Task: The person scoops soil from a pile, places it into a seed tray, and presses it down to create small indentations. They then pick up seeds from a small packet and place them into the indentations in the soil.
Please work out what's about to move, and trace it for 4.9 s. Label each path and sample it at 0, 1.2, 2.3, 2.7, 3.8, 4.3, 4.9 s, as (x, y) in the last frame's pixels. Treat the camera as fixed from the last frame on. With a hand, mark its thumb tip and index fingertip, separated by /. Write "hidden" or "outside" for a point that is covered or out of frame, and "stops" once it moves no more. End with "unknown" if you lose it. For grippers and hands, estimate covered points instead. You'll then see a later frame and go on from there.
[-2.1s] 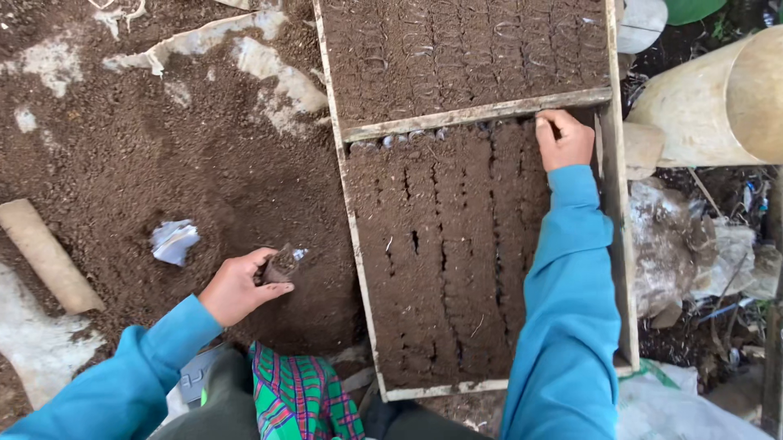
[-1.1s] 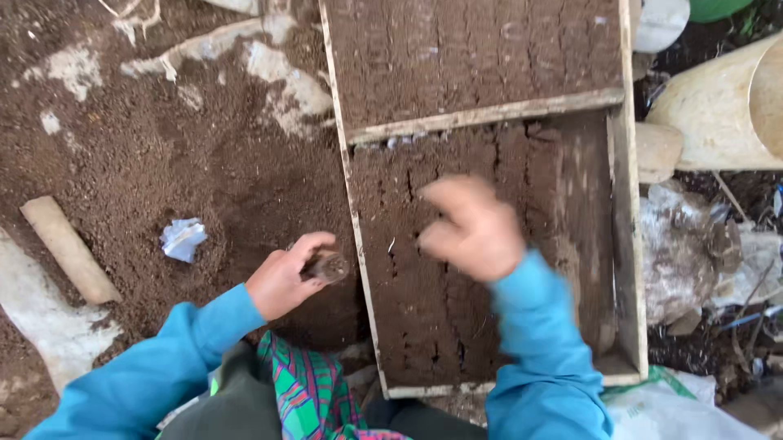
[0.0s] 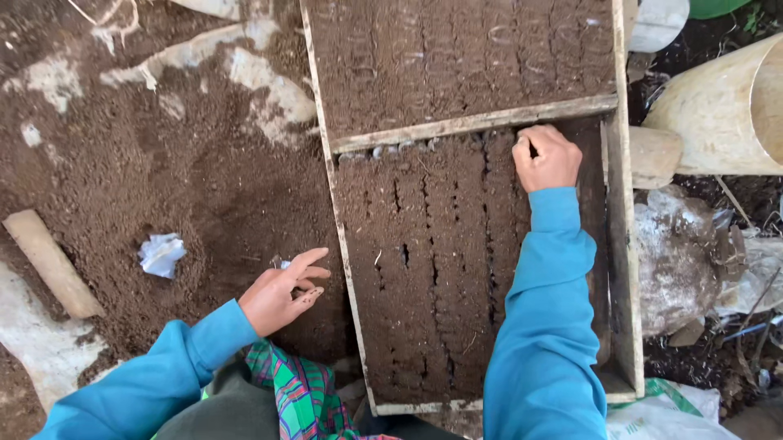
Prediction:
small clear plastic seedling bag: (283, 264) (283, 264) (233, 309) (231, 290) (250, 268) (263, 291) (572, 139)
left hand: (316, 289)/(324, 250) (197, 309)/(203, 295) (203, 323)/(196, 319) (198, 295)/(204, 294) (246, 294)/(244, 292) (253, 315)/(244, 294) (162, 256)/(157, 247)
right hand: (522, 139)/(519, 137) (301, 260)/(286, 235) (219, 322)/(222, 317) (211, 185)/(235, 176) (252, 299)/(236, 255) (249, 265)/(244, 256) (575, 146)/(582, 128)

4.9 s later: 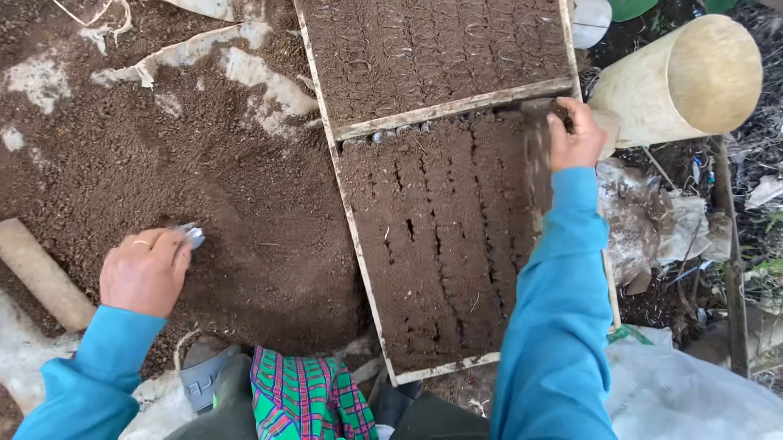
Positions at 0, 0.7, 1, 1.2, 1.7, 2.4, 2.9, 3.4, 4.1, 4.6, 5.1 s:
small clear plastic seedling bag: hidden hidden (186, 259) (226, 285) (246, 292) (283, 412) outside (265, 373) (245, 310) (288, 292) (288, 281)
left hand: (188, 243)/(181, 234) (177, 250)/(175, 246) (166, 256)/(161, 249) (201, 289)/(202, 279) (221, 293)/(225, 281) (268, 398)/(273, 393) outside (261, 356)/(264, 353) (240, 302)/(243, 304) (290, 316)/(287, 309) (285, 305)/(284, 299)
right hand: (554, 114)/(559, 99) (532, 121)/(512, 115) (549, 218)/(542, 213) (545, 294)/(549, 275) (512, 191)/(507, 176) (492, 353)/(524, 320) outside (285, 366)/(297, 351) (208, 174)/(236, 170) (290, 253)/(298, 221) (301, 227)/(318, 218)

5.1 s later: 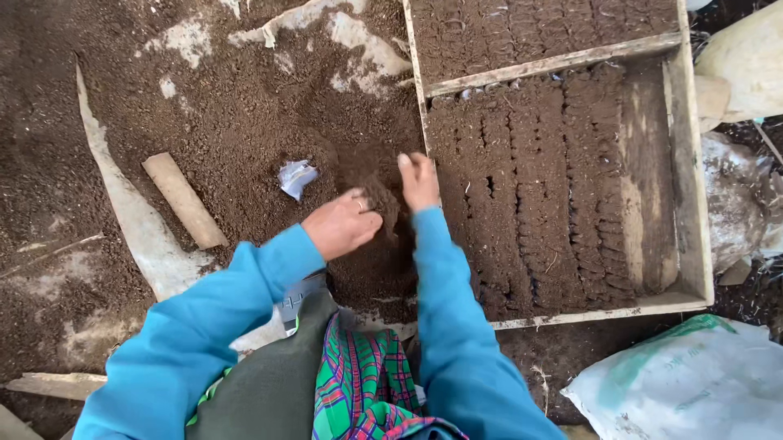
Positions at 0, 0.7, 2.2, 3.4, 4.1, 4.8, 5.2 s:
small clear plastic seedling bag: (380, 208) (374, 226) hidden hidden hidden hidden hidden
small clear plastic seedling bag: hidden hidden hidden (376, 214) (376, 231) (376, 215) (368, 231)
left hand: (378, 228)/(376, 225) (381, 260)/(382, 210) (310, 188)/(317, 163) (364, 208)/(371, 203) (378, 217)/(382, 218) (369, 224)/(369, 222) (382, 257)/(375, 219)
right hand: (397, 158)/(408, 156) (387, 238)/(387, 198) (603, 252)/(600, 237) (382, 181)/(382, 156) (374, 145)/(377, 146) (380, 146)/(377, 151) (385, 242)/(384, 201)

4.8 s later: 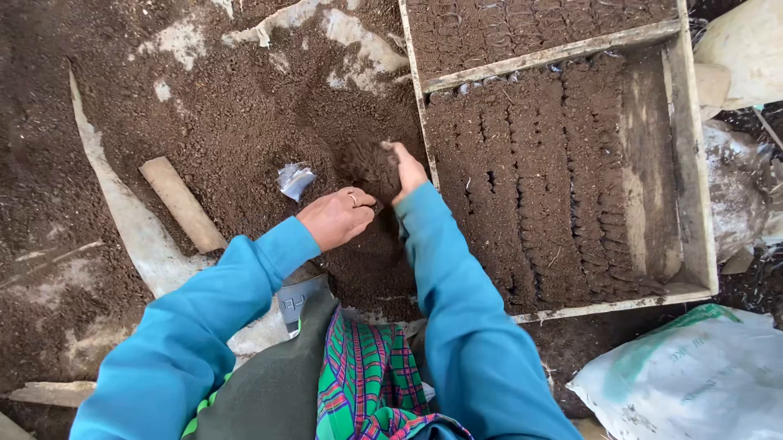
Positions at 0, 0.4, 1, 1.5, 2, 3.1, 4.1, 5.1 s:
small clear plastic seedling bag: (377, 210) (369, 226) (358, 227) (514, 247) hidden hidden hidden hidden
small clear plastic seedling bag: hidden hidden hidden hidden hidden (383, 238) (384, 203) (358, 239)
left hand: (370, 219)/(370, 217) (384, 252)/(376, 213) (364, 244)/(358, 244) (335, 188)/(320, 145) (306, 179)/(304, 180) (371, 229)/(378, 228) (378, 211)/(370, 210) (366, 262)/(366, 236)
right hand: (378, 140)/(376, 146) (387, 237)/(385, 195) (361, 208)/(356, 202) (516, 253)/(516, 234) (637, 278)/(638, 251) (392, 142)/(383, 137) (392, 160)/(373, 167) (383, 191)/(396, 181)

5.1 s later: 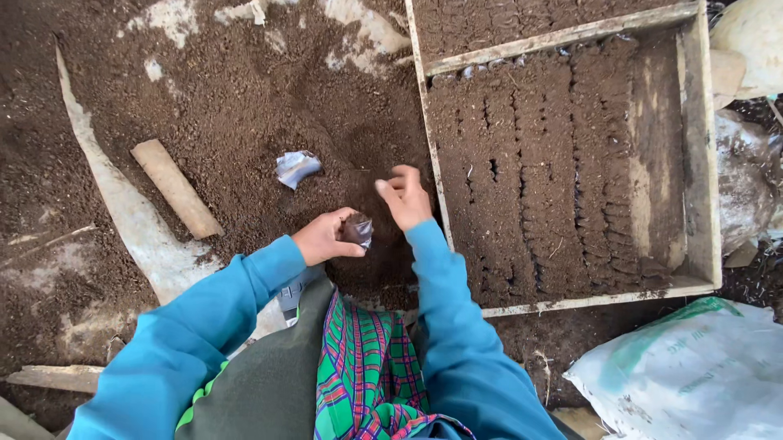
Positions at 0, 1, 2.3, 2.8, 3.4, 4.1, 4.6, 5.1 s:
small clear plastic seedling bag: hidden hidden (374, 201) (376, 212) (364, 217) (527, 235) hidden hidden
left hand: (365, 254)/(365, 226) (303, 164)/(293, 165) (372, 209)/(375, 206) (372, 222)/(370, 219) (370, 234)/(371, 221) (348, 191)/(346, 160) (292, 167)/(284, 165) (312, 162)/(307, 164)
right hand: (383, 181)/(396, 170) (657, 263)/(643, 255) (367, 134)/(381, 141) (390, 218)/(388, 175) (378, 187)/(393, 174) (526, 241)/(525, 220) (644, 249)/(638, 229) (340, 132)/(345, 93)

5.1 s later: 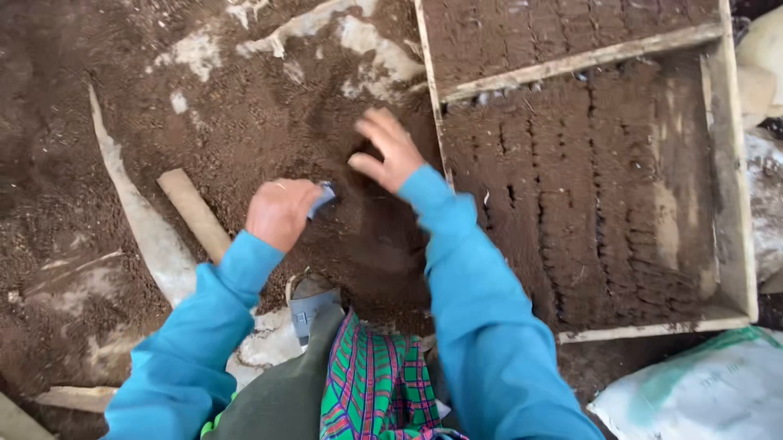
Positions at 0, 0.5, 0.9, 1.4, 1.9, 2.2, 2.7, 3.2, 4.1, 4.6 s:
small clear plastic seedling bag: hidden (352, 240) (368, 247) (364, 220) (378, 251) (387, 246) (389, 253) (396, 234) (372, 246) (442, 258)
left hand: (325, 192)/(320, 193) (349, 222)/(354, 225) (360, 233)/(358, 229) (350, 215)/(349, 210) (373, 237)/(375, 237) (383, 246)/(386, 243) (392, 247)/(394, 242) (396, 248)/(389, 248) (378, 268)/(374, 251) (409, 261)/(423, 216)
right hand: (353, 160)/(358, 123) (420, 292)/(438, 259) (422, 214)/(438, 213) (404, 205)/(411, 188) (400, 160)/(405, 149) (416, 149)/(388, 150) (385, 172)/(389, 173) (413, 185)/(394, 174) (394, 217)/(400, 198) (438, 266)/(445, 244)

